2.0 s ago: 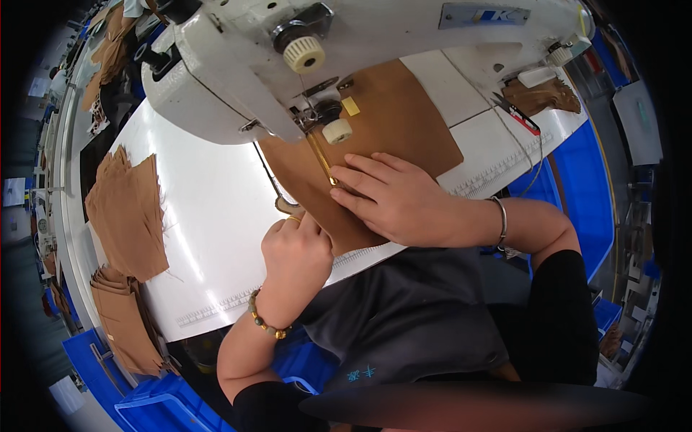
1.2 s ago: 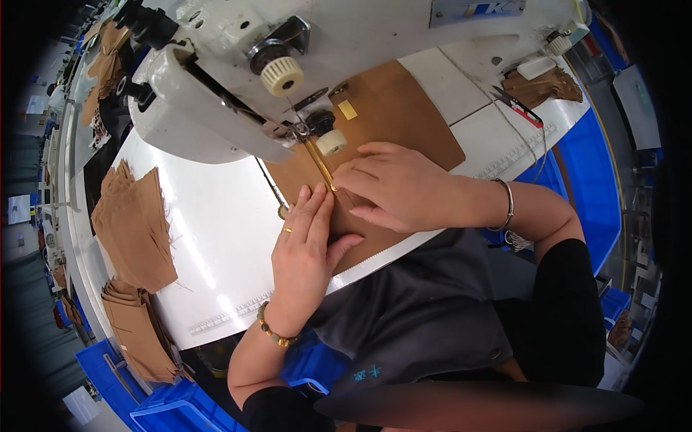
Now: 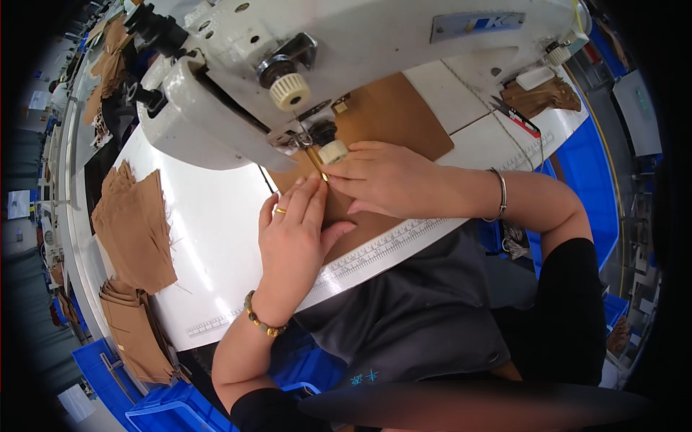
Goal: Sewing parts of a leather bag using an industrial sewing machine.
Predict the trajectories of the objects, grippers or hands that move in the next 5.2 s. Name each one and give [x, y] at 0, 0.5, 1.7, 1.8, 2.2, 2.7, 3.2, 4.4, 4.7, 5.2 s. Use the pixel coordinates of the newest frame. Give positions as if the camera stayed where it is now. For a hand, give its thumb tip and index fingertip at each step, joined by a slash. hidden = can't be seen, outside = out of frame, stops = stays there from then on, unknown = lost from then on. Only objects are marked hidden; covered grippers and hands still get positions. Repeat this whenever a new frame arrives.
brown bag panel with gold zipper: [355, 140] [347, 125] [345, 127] [347, 125] [347, 116] [345, 114] [345, 117] [387, 153] [387, 153] [386, 159]
left hand: [348, 227]/[321, 183] [334, 202]/[305, 162] [337, 208]/[313, 167] [335, 204]/[311, 163] [330, 197]/[306, 161] [332, 196]/[305, 160] [328, 193]/[303, 161] [336, 208]/[303, 165] stops
right hand: [354, 214]/[333, 184] [340, 188]/[331, 164] [341, 193]/[326, 162] [339, 189]/[324, 158] [335, 183]/[323, 152] [335, 182]/[323, 152] [335, 162]/[329, 134] unknown

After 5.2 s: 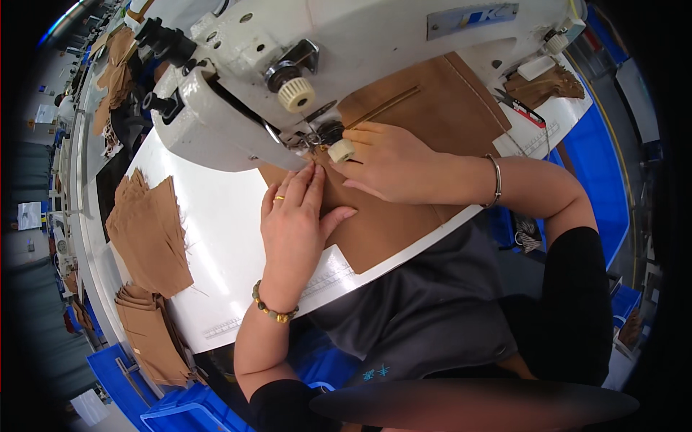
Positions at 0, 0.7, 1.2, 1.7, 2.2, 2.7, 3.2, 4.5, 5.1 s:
brown bag panel with gold zipper: [395, 157] [389, 146] [389, 142] [388, 142] [387, 142] [387, 130] [386, 128] [407, 217] [408, 216]
red and black thread snips: [522, 108] [522, 108] [522, 108] [522, 108] [522, 108] [522, 108] [522, 108] [512, 105] [501, 133]
left hand: [350, 210]/[317, 167] [346, 203]/[312, 159] [344, 201]/[310, 156] [344, 200]/[310, 157] [345, 201]/[311, 158] [331, 189]/[307, 155] [319, 191]/[308, 157] [382, 284]/[359, 252] [386, 273]/[359, 248]
right hand: [345, 183]/[339, 161] [342, 171]/[337, 153] [337, 169]/[333, 151] [342, 104]/[341, 89] [366, 152]/[390, 142] [330, 264]/[296, 226] [244, 251]/[230, 160] [521, 117]/[518, 105] [499, 137]/[491, 114]

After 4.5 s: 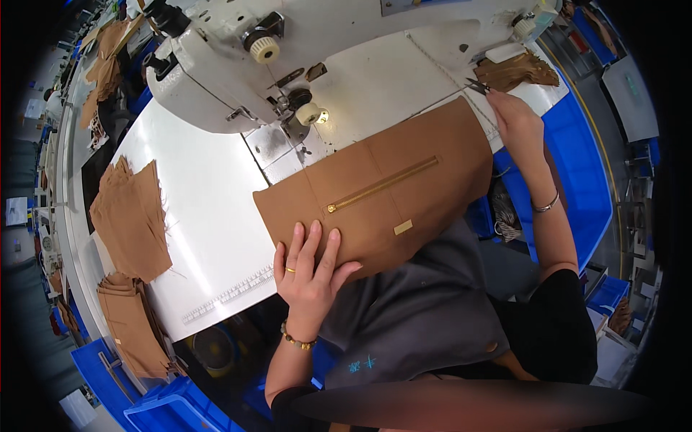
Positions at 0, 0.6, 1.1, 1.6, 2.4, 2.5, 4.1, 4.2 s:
brown bag panel with gold zipper: [381, 197] [381, 194] [379, 198] [379, 197] [446, 162] [485, 140] hidden hidden
red and black thread snips: [483, 90] [470, 112] [322, 188] [363, 114] hidden hidden [522, 105] [522, 105]
left hand: [357, 264]/[333, 231] [361, 252]/[333, 227] [358, 248]/[331, 228] [354, 253]/[331, 232] [322, 263]/[290, 240] [322, 263]/[289, 240] [320, 242]/[313, 225] [321, 241]/[315, 225]
right hand: [493, 101]/[490, 91] [469, 116]/[460, 95] [339, 189]/[332, 183] [373, 126]/[366, 111] [475, 152]/[486, 133] [531, 138]/[539, 123] [541, 64]/[536, 53] [544, 65]/[539, 53]

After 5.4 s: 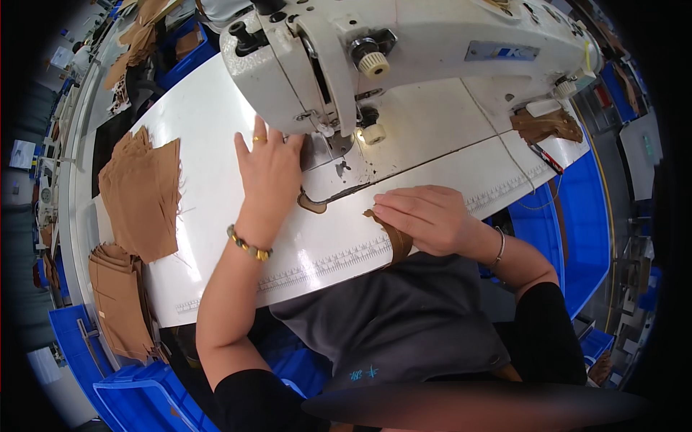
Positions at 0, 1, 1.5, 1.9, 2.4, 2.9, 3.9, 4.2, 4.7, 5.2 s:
brown zipper with gold teeth: [396, 235] [390, 233] [394, 236] [412, 218] [403, 208] [400, 203] [401, 200] [355, 194] [363, 204] [395, 197]
brown rectangular lining piece: hidden [133, 185] [308, 224] [373, 224] [378, 225] [381, 228] [377, 217] [382, 185] [388, 195] [377, 209]
left hand: [288, 151]/[300, 126] [136, 214]/[128, 202] [289, 225]/[286, 207] [338, 248]/[325, 246] [317, 202]/[328, 162] [329, 204]/[329, 163] [331, 213]/[339, 176] [360, 288]/[376, 270] [348, 198]/[334, 165] [366, 205]/[341, 160]
right hand: [396, 222]/[383, 207] [391, 217]/[380, 209] [392, 223]/[366, 210] [383, 183]/[356, 172] [355, 187]/[357, 169] [359, 168]/[358, 164] [361, 166]/[342, 157] [393, 260]/[368, 242] [401, 284]/[379, 260] [380, 178]/[370, 168]

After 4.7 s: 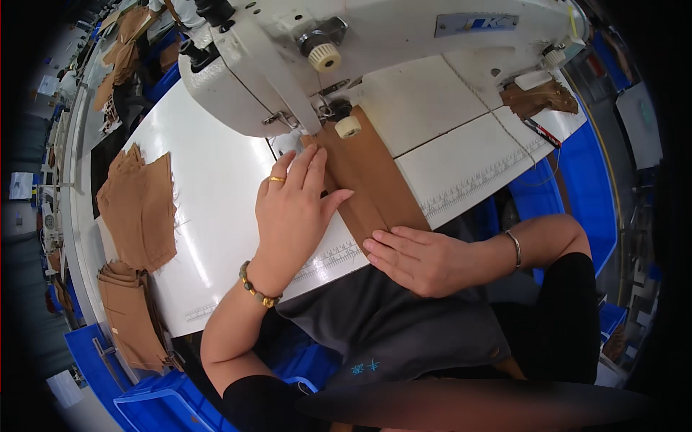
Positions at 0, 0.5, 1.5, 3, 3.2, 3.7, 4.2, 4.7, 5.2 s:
brown zipper with gold teeth: [355, 197] [386, 187] [369, 193] [360, 190] [365, 193] [369, 191] [368, 186] [349, 188] [350, 185]
brown rectangular lining piece: [378, 186] [369, 201] [393, 199] [390, 203] [395, 205] [398, 200] [399, 208] [380, 177] [380, 174]
left hand: [339, 192]/[321, 161] [358, 197]/[328, 154] [355, 199]/[329, 159] [344, 198]/[317, 150] [349, 203]/[322, 153] [349, 193]/[321, 145] [345, 189]/[346, 152] [355, 236]/[362, 207] [363, 243]/[367, 217]
right hand: [401, 274]/[375, 252] [367, 170]/[355, 161] [366, 171]/[344, 159] [354, 175]/[337, 156] [358, 176]/[341, 157] [363, 166]/[342, 149] [380, 175]/[362, 159] [393, 255]/[384, 251] [393, 253]/[388, 252]

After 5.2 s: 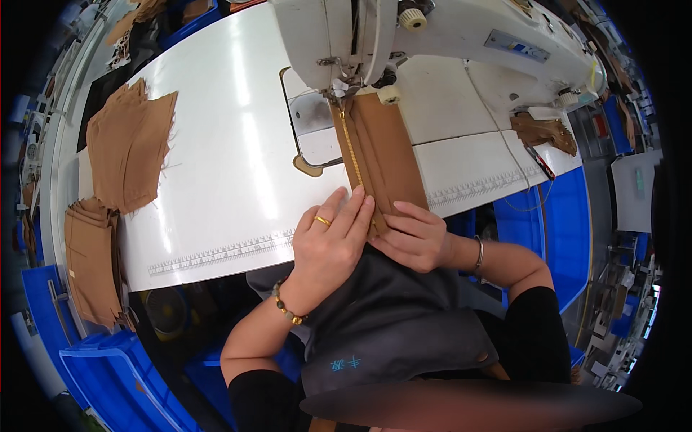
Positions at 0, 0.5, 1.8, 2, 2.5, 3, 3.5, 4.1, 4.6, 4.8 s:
brown zipper with gold teeth: [356, 164] [359, 168] [375, 160] [374, 161] [370, 169] [371, 156] [352, 155] hidden hidden hidden
brown rectangular lining piece: [387, 160] [384, 155] [404, 162] [408, 170] [405, 180] [411, 183] [404, 200] [422, 212] stops
brown bag panel with zipper slot: hidden hidden [88, 262] [51, 253] [138, 255] [265, 224] [302, 218] [352, 212] [344, 206] [342, 205]
left hand: [355, 225]/[367, 198] [363, 226]/[370, 200] [106, 245]/[102, 243] [47, 254]/[51, 256] [145, 224]/[146, 231] [328, 267]/[319, 253] [253, 147]/[234, 134] [348, 162]/[325, 117] [347, 161]/[336, 117] [336, 157]/[332, 119]
right hand: [382, 241]/[379, 238] [384, 213]/[396, 195] [371, 160]/[355, 112] [370, 163]/[353, 114] [367, 176]/[351, 121] [369, 166]/[350, 120] [355, 177]/[344, 131] [359, 178]/[345, 135] [357, 180]/[348, 144] [364, 166]/[348, 140]

